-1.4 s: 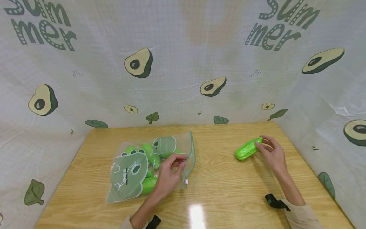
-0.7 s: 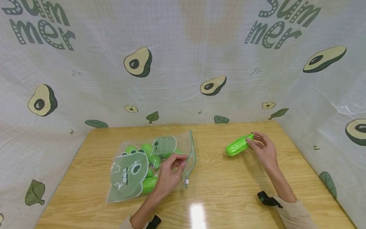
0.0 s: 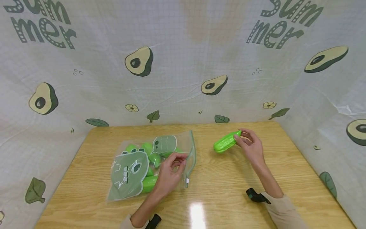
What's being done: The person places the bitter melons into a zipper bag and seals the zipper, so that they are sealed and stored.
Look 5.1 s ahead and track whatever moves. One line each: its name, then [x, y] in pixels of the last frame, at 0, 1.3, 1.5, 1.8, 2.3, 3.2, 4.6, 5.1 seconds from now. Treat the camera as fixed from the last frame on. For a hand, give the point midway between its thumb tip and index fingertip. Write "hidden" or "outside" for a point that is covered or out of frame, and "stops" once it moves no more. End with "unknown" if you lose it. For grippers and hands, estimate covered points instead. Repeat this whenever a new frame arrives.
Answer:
green toy bitter melon: [227, 142] [205, 142] [203, 144] [200, 145] [194, 148] [188, 154] [180, 159] [180, 159]
right hand: [240, 134] [216, 134] [213, 135] [209, 136] [202, 139] [194, 145] [186, 153] [184, 155]

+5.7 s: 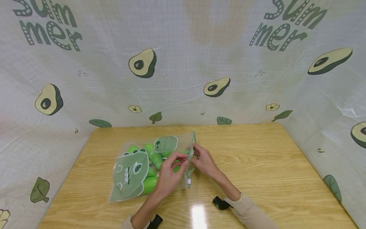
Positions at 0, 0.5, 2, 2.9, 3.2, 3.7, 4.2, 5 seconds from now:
left hand: [190, 162] [190, 162] [195, 167] [193, 176] [193, 181] [196, 192] [198, 202] [199, 200]
right hand: [187, 156] [186, 161] [198, 156] [203, 163] [204, 167] [204, 173] [201, 181] [198, 193]

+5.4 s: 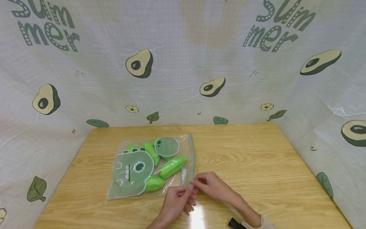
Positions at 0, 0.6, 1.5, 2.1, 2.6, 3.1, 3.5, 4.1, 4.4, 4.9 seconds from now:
right hand: [192, 190] [194, 184] [196, 176] [196, 171] [197, 167] [197, 162] [196, 158] [195, 152] [194, 150] [194, 146]

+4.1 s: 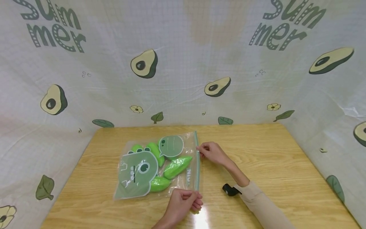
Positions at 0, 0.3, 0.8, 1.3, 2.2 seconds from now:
right hand: [199, 153] [199, 151] [198, 146] [198, 142] unknown

